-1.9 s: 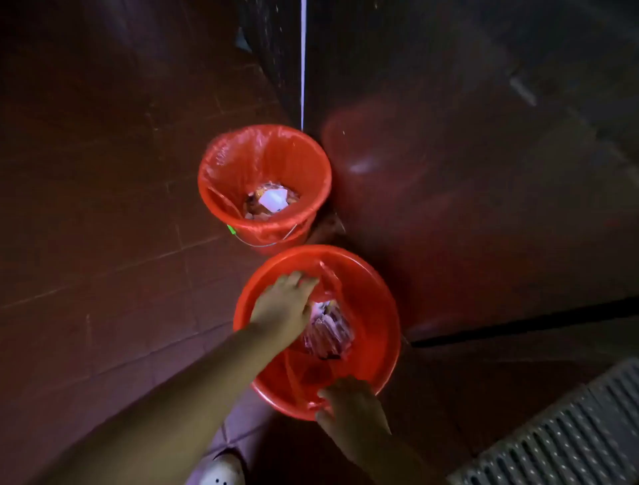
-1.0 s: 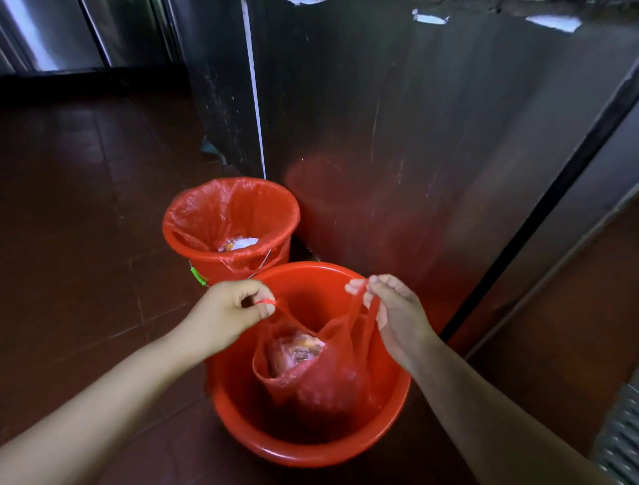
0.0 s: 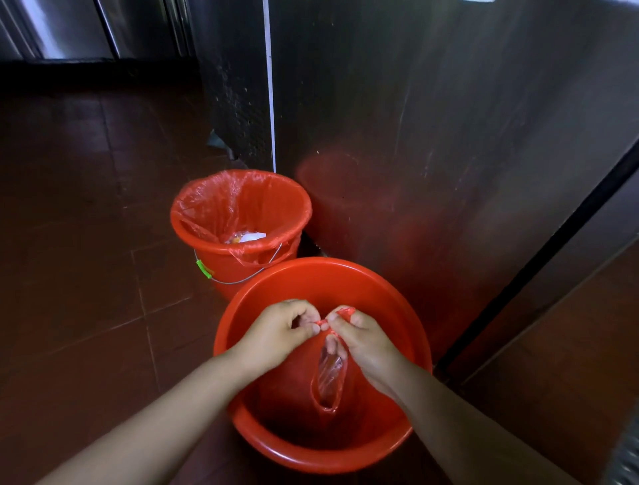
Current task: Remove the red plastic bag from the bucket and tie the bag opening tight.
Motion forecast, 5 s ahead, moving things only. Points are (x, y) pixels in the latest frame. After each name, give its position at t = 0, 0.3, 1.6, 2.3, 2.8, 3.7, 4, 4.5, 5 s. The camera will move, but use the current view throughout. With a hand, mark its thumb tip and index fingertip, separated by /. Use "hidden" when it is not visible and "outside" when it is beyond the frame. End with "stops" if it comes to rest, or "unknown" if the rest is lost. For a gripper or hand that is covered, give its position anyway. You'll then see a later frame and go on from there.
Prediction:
small red plastic bag of scraps: (312, 380) (311, 381) (307, 343) (310, 371) (326, 390) (310, 381) (313, 373) (319, 397) (321, 394)
left hand: (317, 327)/(319, 328) (309, 349)/(310, 335) (274, 231)/(273, 232) (246, 292)/(251, 293) (327, 279)/(325, 288) (259, 292)/(259, 297) (273, 320)/(274, 334) (322, 345)/(335, 340) (332, 333)/(325, 339)
right hand: (327, 315)/(321, 327) (315, 340)/(321, 333) (371, 242)/(374, 256) (388, 245)/(378, 268) (349, 258)/(338, 276) (323, 315)/(325, 315) (317, 328)/(326, 316) (326, 350)/(337, 348) (333, 330)/(338, 324)

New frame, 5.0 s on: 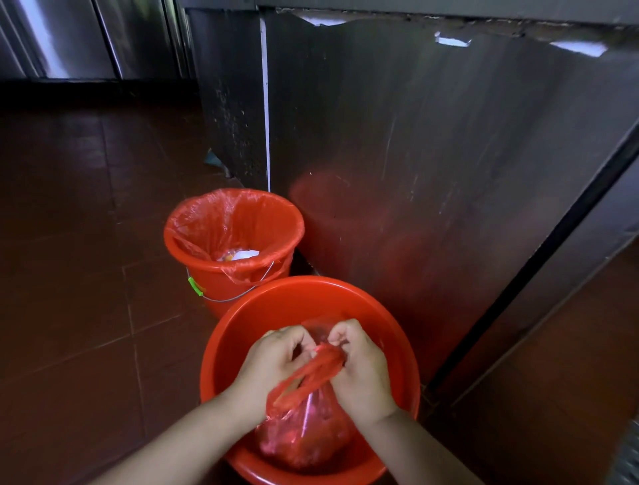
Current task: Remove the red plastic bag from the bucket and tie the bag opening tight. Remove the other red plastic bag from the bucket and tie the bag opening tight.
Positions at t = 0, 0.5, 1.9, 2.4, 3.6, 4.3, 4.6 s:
small red plastic bag of scraps: (308, 415) (312, 408) (260, 395) (144, 361) outside outside outside
red plastic bag with paper waste: (234, 231) (234, 231) (234, 231) (234, 231) (234, 231) (195, 252) (107, 297)
red bucket with green handle grip: (235, 245) (235, 245) (235, 245) (235, 245) (235, 245) (189, 262) (95, 304)
left hand: (320, 352)/(312, 359) (321, 354)/(323, 352) (278, 346)/(277, 346) (191, 292)/(177, 298) outside (69, 364)/(66, 355) (83, 376)/(76, 351)
right hand: (321, 350)/(326, 343) (328, 355)/(338, 355) (324, 331)/(331, 339) (251, 258)/(261, 268) (141, 309)/(127, 317) (176, 304)/(166, 293) (138, 355)/(120, 352)

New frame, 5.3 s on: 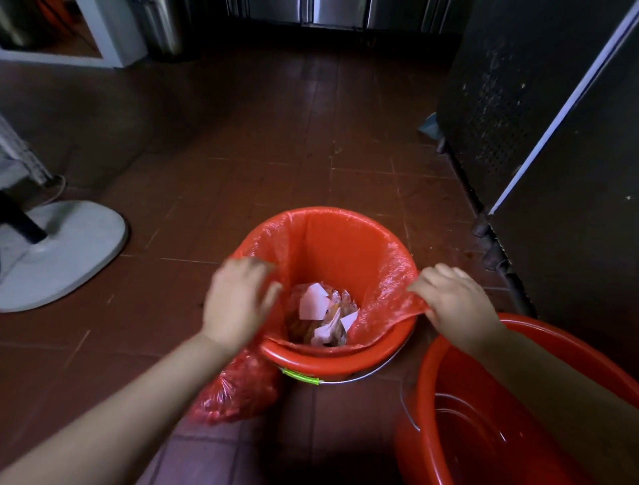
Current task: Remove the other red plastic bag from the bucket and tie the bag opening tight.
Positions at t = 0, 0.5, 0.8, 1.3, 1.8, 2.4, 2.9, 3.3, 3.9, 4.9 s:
red plastic bag with paper waste: (324, 295) (329, 295) (328, 297) (332, 296) (314, 309) (328, 309) (332, 313) (337, 311) (325, 309) (314, 308)
left hand: (279, 285)/(270, 273) (264, 253)/(261, 252) (287, 263)/(279, 246) (277, 184)/(274, 170) (302, 228)/(311, 207) (328, 263)/(325, 265) (341, 265)/(347, 289) (337, 245)/(344, 252) (280, 210)/(278, 220) (259, 202)/(285, 205)
right hand: (435, 312)/(413, 293) (412, 281)/(402, 272) (410, 246)/(413, 236) (395, 206)/(396, 213) (302, 243)/(300, 255) (332, 253)/(337, 252) (352, 263)/(360, 271) (350, 264)/(374, 273) (400, 216)/(381, 246) (413, 101)/(402, 166)

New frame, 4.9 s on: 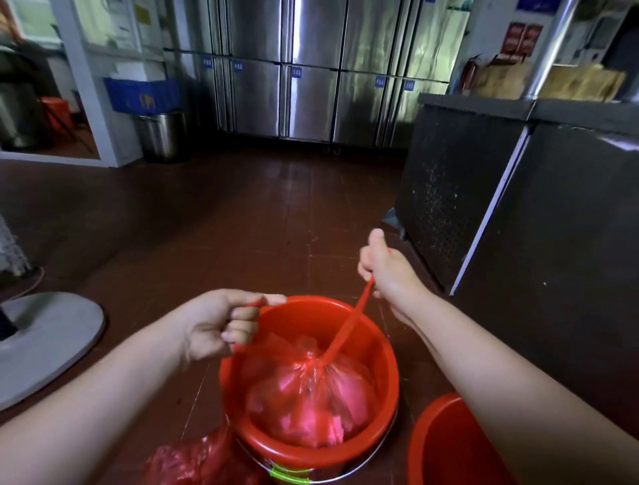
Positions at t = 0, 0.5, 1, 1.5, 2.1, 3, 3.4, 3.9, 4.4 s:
red plastic bag with paper waste: (310, 392) (315, 394) (301, 399) (298, 402) (305, 401) (310, 408) (307, 406) (315, 404) (312, 403)
left hand: (264, 301)/(284, 302) (311, 305)/(310, 308) unknown
right hand: (374, 227)/(371, 272) (377, 248)/(351, 273) (307, 356)/(291, 350) (299, 360)/(293, 366) (304, 368)/(312, 361) (315, 348)/(326, 341) (332, 343)/(336, 351) (331, 348)/(333, 353) (339, 354)/(341, 359)

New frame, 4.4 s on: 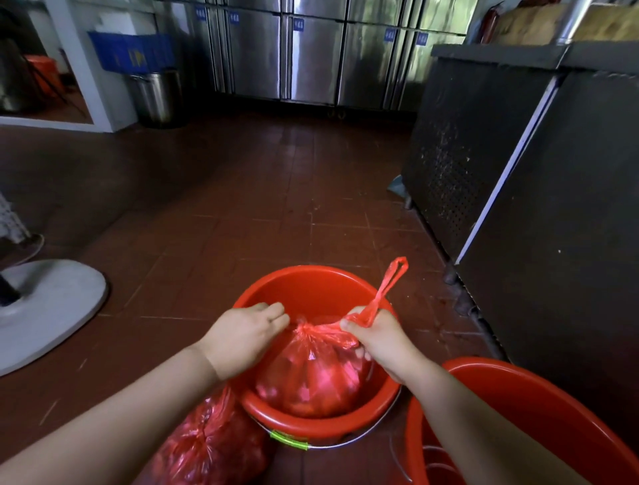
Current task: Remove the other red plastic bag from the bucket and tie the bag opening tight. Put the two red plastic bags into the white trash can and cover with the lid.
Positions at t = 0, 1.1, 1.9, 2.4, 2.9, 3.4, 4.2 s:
small red plastic bag of scraps: (208, 442) (208, 442) (208, 442) (204, 444) (191, 441) outside outside
red plastic bag with paper waste: (312, 370) outside outside outside outside outside hidden
left hand: (271, 342)/(272, 339) outside (101, 411)/(100, 439) (107, 436)/(112, 452) (106, 421)/(114, 433) outside unknown
right hand: (340, 322)/(342, 327) (81, 384)/(82, 394) (177, 432)/(166, 428) (217, 432)/(219, 428) (185, 426)/(191, 420) outside unknown

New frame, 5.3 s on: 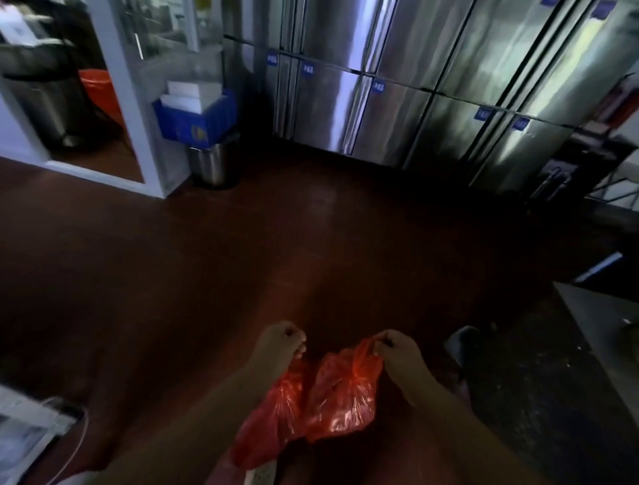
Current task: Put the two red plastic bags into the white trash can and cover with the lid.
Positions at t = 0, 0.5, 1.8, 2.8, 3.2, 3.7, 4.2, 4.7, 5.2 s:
small red plastic bag of scraps: (341, 395) (317, 221) (79, 99) outside outside outside outside outside outside
red plastic bag with paper waste: (270, 418) (277, 225) (35, 94) outside outside outside outside outside outside
left hand: (298, 339)/(301, 342) (286, 200)/(292, 195) (53, 81)/(51, 77) outside outside outside outside outside outside
right hand: (377, 351)/(369, 348) (319, 194)/(315, 194) (92, 78)/(91, 81) outside outside outside outside outside outside

